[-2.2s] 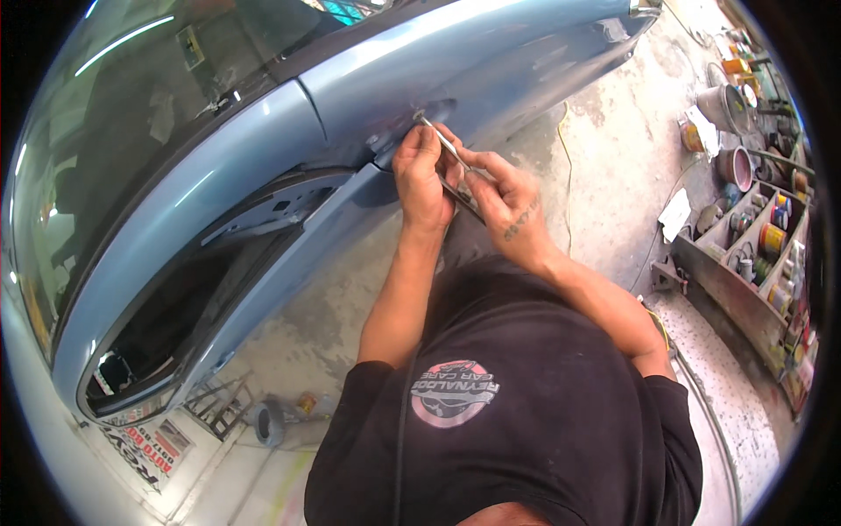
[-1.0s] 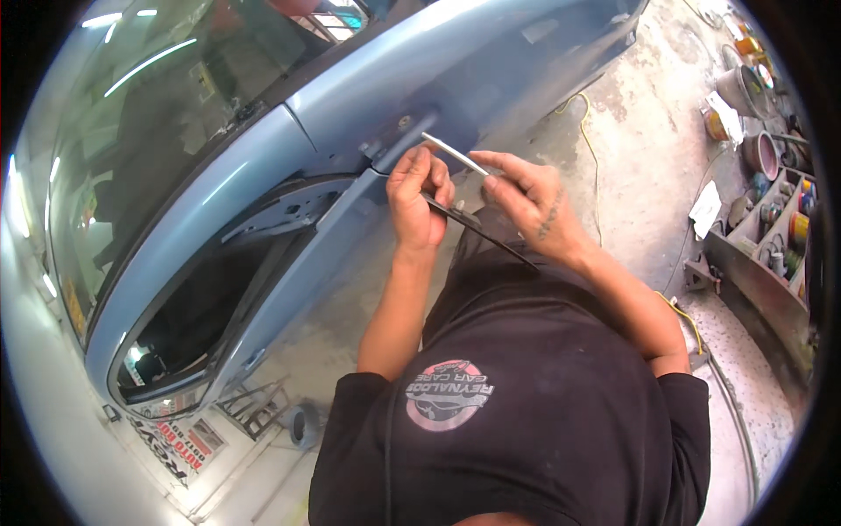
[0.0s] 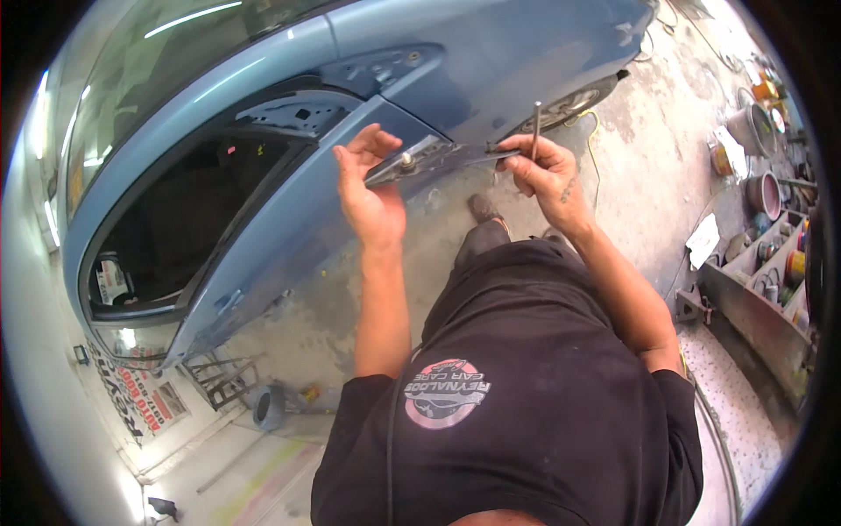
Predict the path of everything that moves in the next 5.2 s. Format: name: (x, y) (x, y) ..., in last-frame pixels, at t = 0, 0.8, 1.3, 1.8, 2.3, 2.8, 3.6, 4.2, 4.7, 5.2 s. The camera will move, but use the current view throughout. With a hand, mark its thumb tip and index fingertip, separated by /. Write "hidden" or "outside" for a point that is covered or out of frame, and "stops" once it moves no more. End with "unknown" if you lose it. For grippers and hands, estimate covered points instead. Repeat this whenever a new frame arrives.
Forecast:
black triangular plastic trim cover: (434, 158) (404, 105) (406, 104) (407, 103) (402, 100) (396, 95) (393, 89) (394, 88) (400, 93) (405, 97)
thin metal rod tool: (536, 131) (494, 61) (493, 56) (488, 57) (462, 59) (466, 57) (455, 62) (444, 69) (454, 74) (469, 73)
left hand: (334, 151)/(374, 129) (379, 139)/(354, 107) (381, 131)/(360, 114) (383, 127)/(358, 111) (383, 117)/(351, 106) (374, 105)/(346, 99) (368, 96)/(336, 98) (367, 99)/(336, 97) (372, 110)/(336, 107) (375, 113)/(336, 108)
right hand: (509, 161)/(502, 145) (475, 92)/(467, 77) (477, 87)/(468, 74) (475, 85)/(467, 73) (454, 83)/(451, 72) (462, 79)/(465, 71) (459, 73)/(465, 62) (448, 76)/(454, 58) (453, 82)/(466, 64) (462, 83)/(476, 67)

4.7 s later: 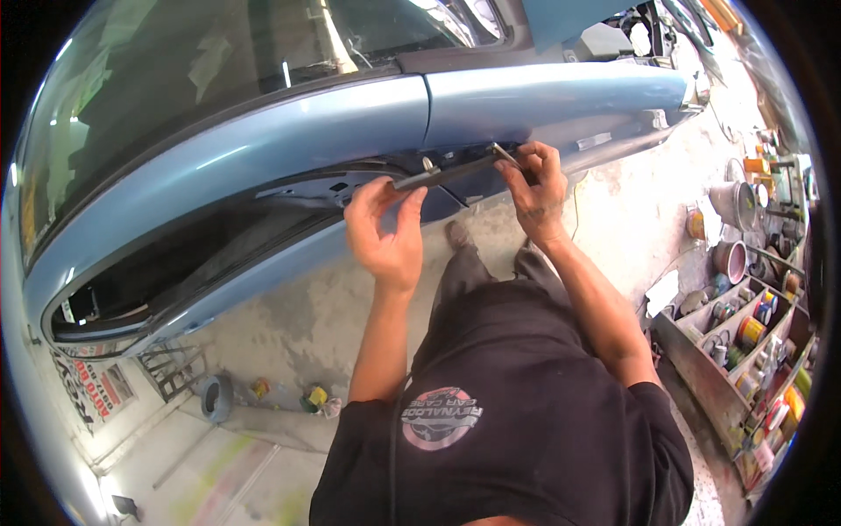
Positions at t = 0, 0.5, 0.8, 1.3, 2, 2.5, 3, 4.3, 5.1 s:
black triangular plastic trim cover: (449, 172) (453, 178) (453, 180) (455, 189) (458, 200) (448, 215) (451, 217) (388, 225) (449, 200)
thin metal rod tool: (506, 155) (522, 159) (522, 163) (525, 169) (525, 169) (523, 179) (529, 185) (508, 219) (530, 166)
left hand: (417, 192)/(377, 182) (419, 195)/(376, 182) (417, 200)/(377, 188) (422, 207)/(386, 192) (426, 230)/(387, 213) (404, 244)/(377, 229) (400, 237)/(383, 226) (333, 241)/(307, 216) (414, 227)/(391, 225)
right hand: (502, 164)/(523, 149) (511, 166)/(531, 154) (510, 169)/(533, 156) (512, 174)/(534, 160) (520, 185)/(527, 168) (511, 205)/(494, 175) (509, 211)/(493, 192) (491, 153)/(476, 146) (512, 181)/(504, 158)

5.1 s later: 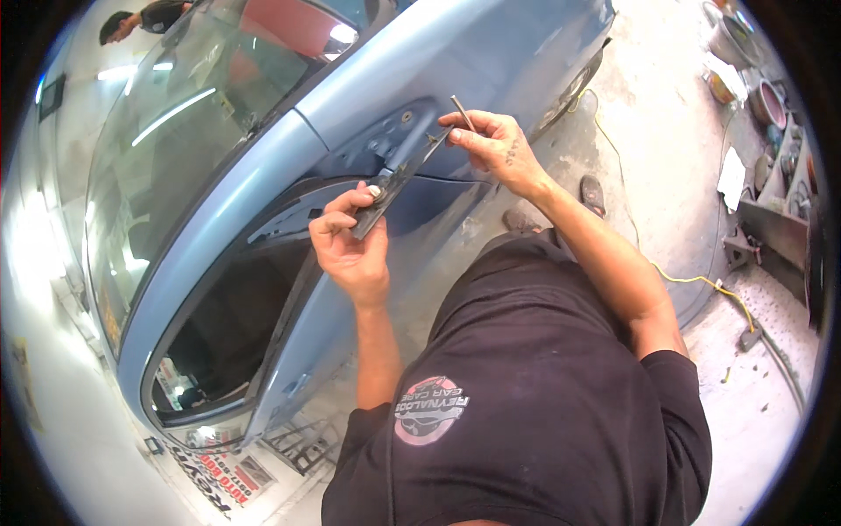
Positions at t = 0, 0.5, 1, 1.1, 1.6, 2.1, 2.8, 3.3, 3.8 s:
black triangular plastic trim cover: (401, 181) (398, 192) (470, 185) (464, 194) (475, 192) (614, 162) (784, 149) (762, 106) (700, 58)
thin metal rod tool: (464, 114) (463, 121) (527, 130) (520, 134) (542, 125) (691, 171) (803, 218) hidden hidden
left hand: (380, 217)/(349, 222) (381, 227)/(347, 228) (288, 502)/(249, 478) outside unknown
right hand: (452, 136)/(442, 123) (454, 145)/(448, 134) (514, 152)/(509, 146) (510, 156)/(507, 151) (534, 153)/(543, 155) (676, 183)/(670, 175) (797, 208)/(795, 204) (787, 158)/(790, 150) (730, 74)/(727, 60)

